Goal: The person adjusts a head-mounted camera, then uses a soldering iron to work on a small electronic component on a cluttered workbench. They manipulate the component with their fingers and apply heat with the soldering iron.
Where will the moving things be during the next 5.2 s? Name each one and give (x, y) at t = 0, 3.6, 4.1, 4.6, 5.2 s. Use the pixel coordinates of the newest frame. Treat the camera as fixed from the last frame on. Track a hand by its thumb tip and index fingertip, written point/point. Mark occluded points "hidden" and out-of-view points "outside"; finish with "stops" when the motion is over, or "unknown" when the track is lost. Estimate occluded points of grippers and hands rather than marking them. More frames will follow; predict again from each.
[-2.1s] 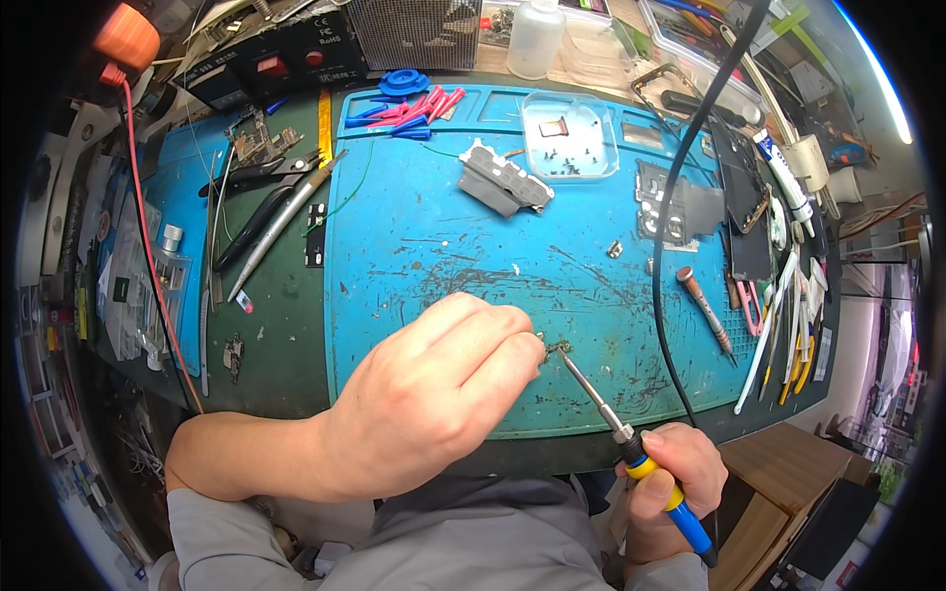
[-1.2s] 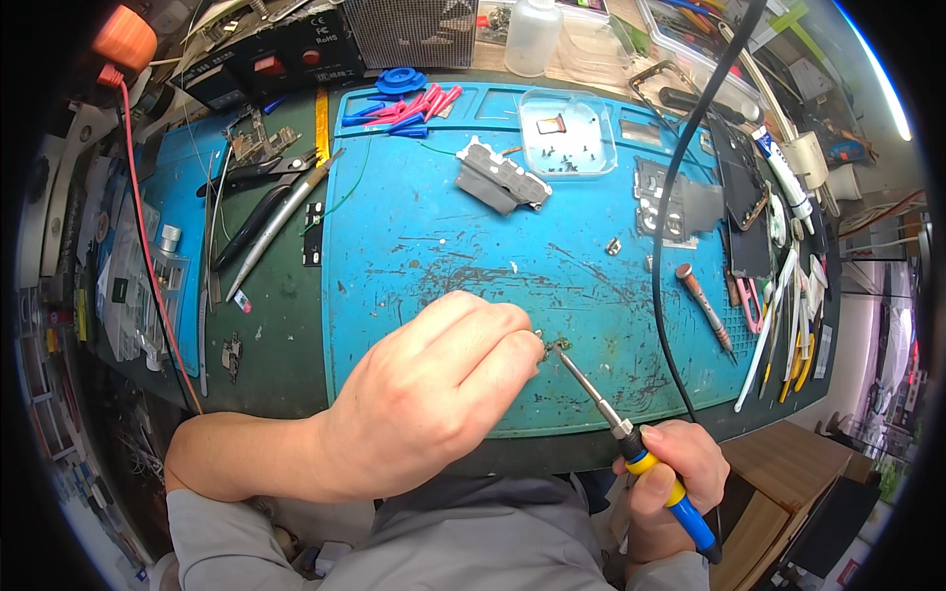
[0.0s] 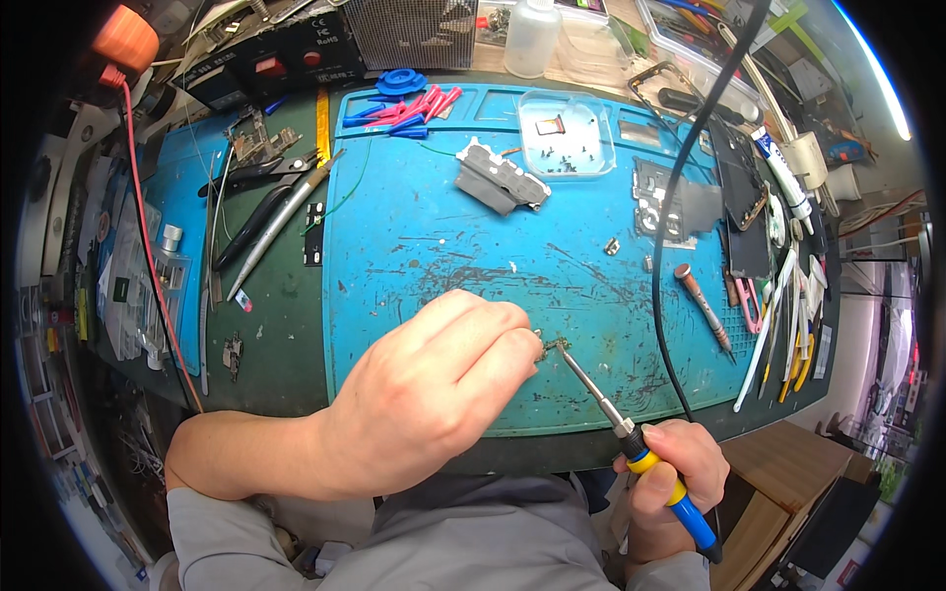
right hand: (639, 463)/(642, 436) (639, 479)/(642, 436) (637, 470)/(643, 443) (659, 477)/(651, 438) (649, 467)/(646, 439)

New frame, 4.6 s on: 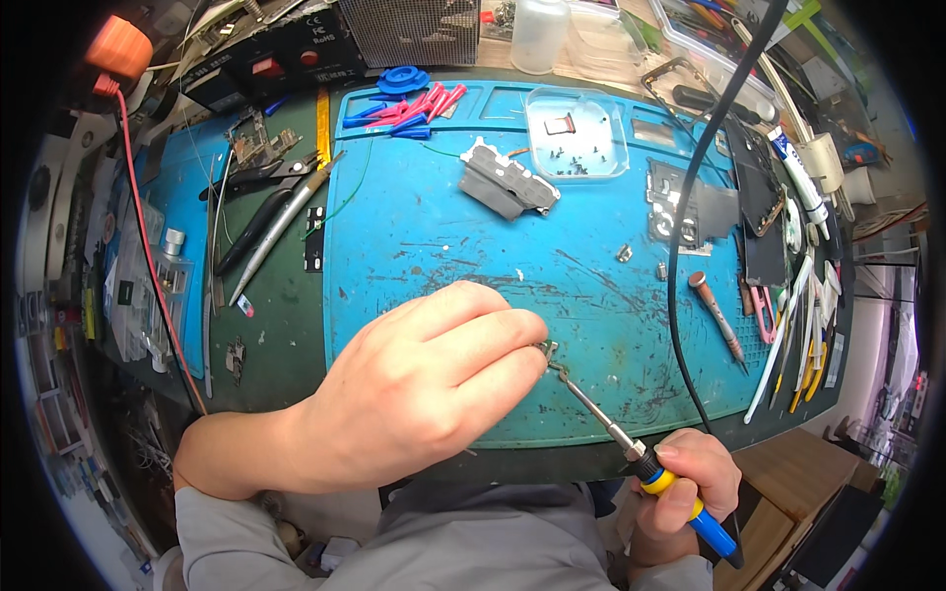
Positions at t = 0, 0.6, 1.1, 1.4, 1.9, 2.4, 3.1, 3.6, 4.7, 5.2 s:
right hand: (665, 491)/(659, 450) (656, 481)/(654, 451) (656, 482)/(655, 451) (664, 494)/(659, 449) (672, 492)/(662, 451) (653, 495)/(651, 448) (640, 480)/(644, 452) stops

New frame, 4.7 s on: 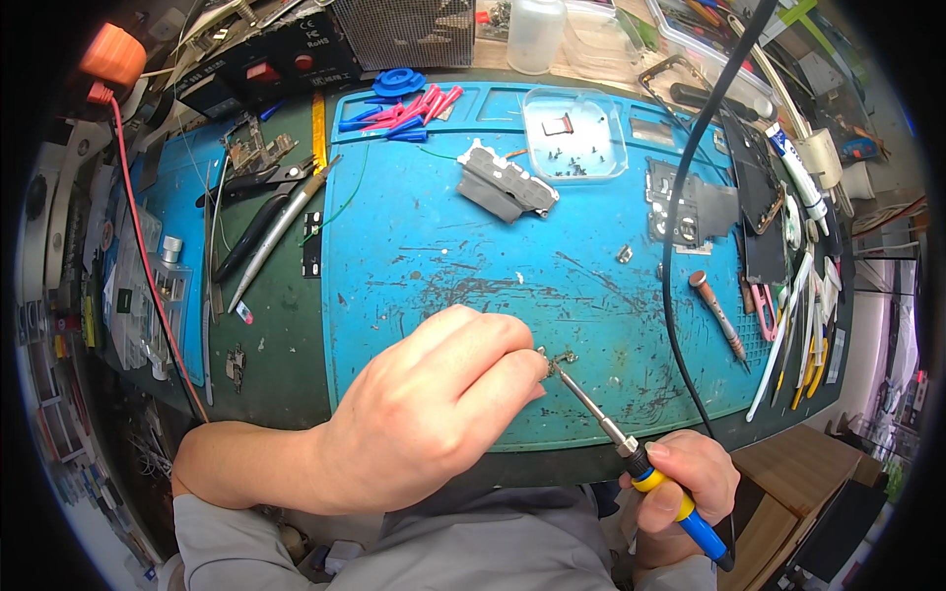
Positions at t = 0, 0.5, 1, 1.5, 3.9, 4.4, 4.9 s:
right hand: (640, 481)/(645, 453) (637, 484)/(643, 453) (638, 483)/(645, 453) (634, 484)/(642, 453) (638, 487)/(644, 453) (658, 496)/(657, 448) (650, 494)/(651, 447)

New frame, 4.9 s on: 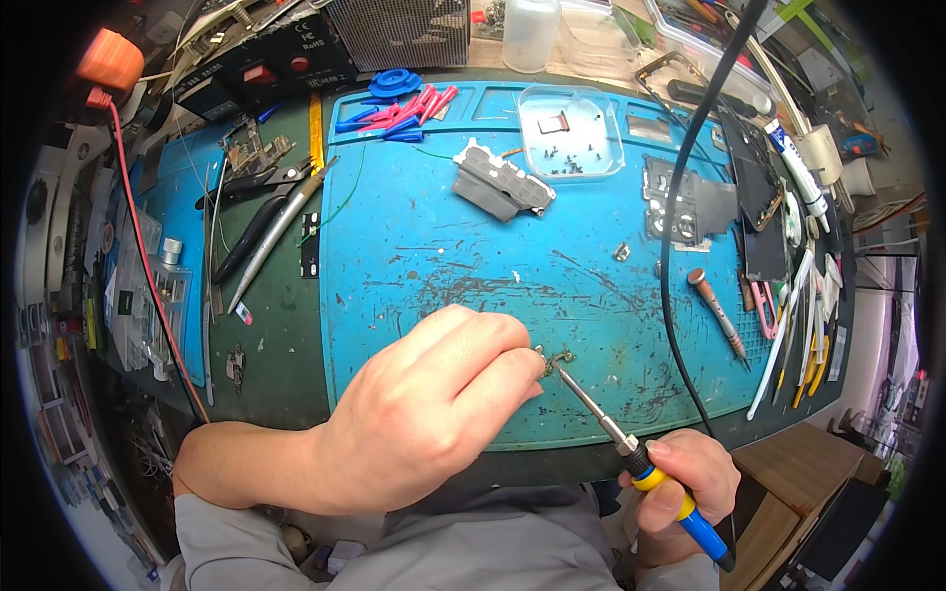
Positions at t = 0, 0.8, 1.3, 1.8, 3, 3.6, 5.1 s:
soldering iron with blue and yellow handle: (636, 460) (641, 459) (629, 475) (618, 467) (617, 465) (614, 465) (610, 471)
left hand: (517, 394)/(527, 371) (517, 393)/(528, 369) (509, 385)/(534, 363) (504, 386)/(526, 365) (500, 376)/(523, 363) stops
right hand: (649, 494)/(650, 446) (645, 481)/(651, 449) (619, 502)/(640, 471) (614, 491)/(632, 461) (612, 485)/(629, 458) (609, 484)/(624, 456) (606, 487)/(620, 463)

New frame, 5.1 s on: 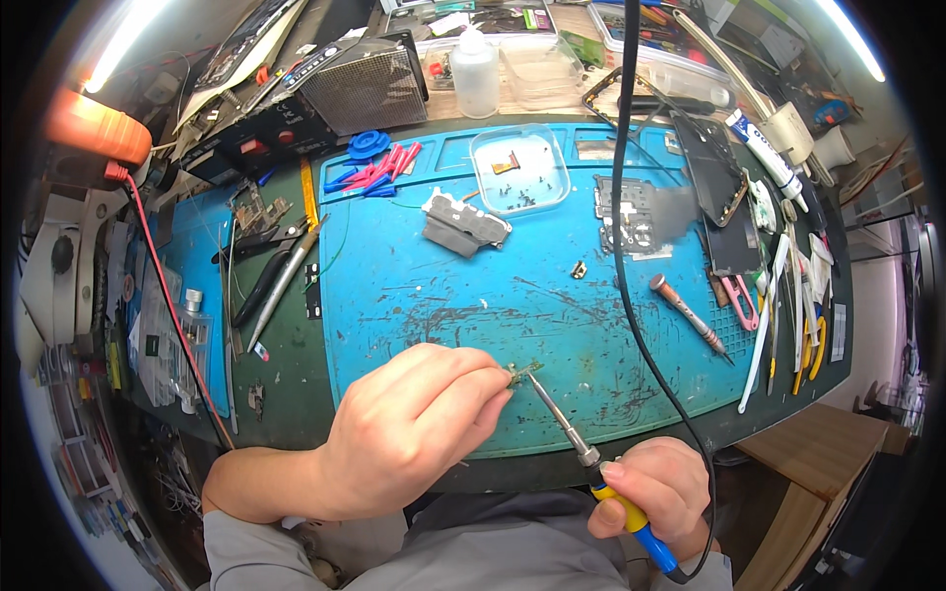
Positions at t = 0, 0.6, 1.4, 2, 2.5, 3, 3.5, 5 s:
soldering iron with blue and yellow handle: (596, 473) (598, 471) (600, 467) (618, 467) (608, 471) (600, 474) (613, 470) (618, 461)
left hand: (485, 393)/(499, 378) (488, 393)/(502, 378) (500, 394)/(507, 374) (492, 397)/(500, 381) (489, 399)/(498, 382) (491, 399)/(499, 382) (496, 403)/(504, 379) (500, 405)/(501, 386)
right hand: (595, 489)/(603, 464) (598, 488)/(608, 463) (595, 487)/(607, 463) (616, 499)/(633, 458) (606, 487)/(615, 458) (600, 491)/(608, 464) (616, 491)/(626, 461) (629, 484)/(634, 452)

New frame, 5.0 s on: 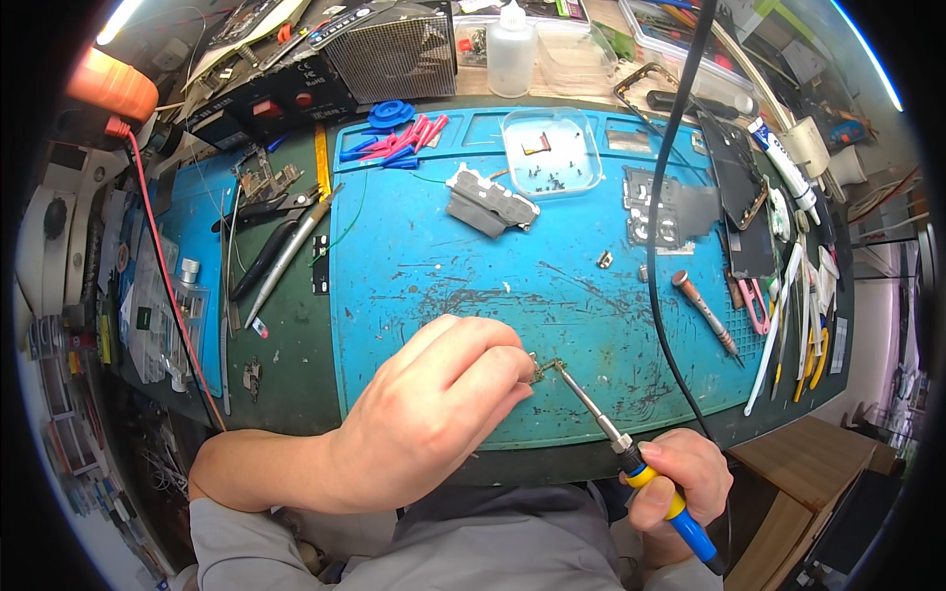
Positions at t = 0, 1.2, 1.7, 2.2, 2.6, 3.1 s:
right hand: (641, 482)/(645, 449) (633, 476)/(641, 452) (631, 480)/(640, 452) (626, 484)/(637, 455) stops

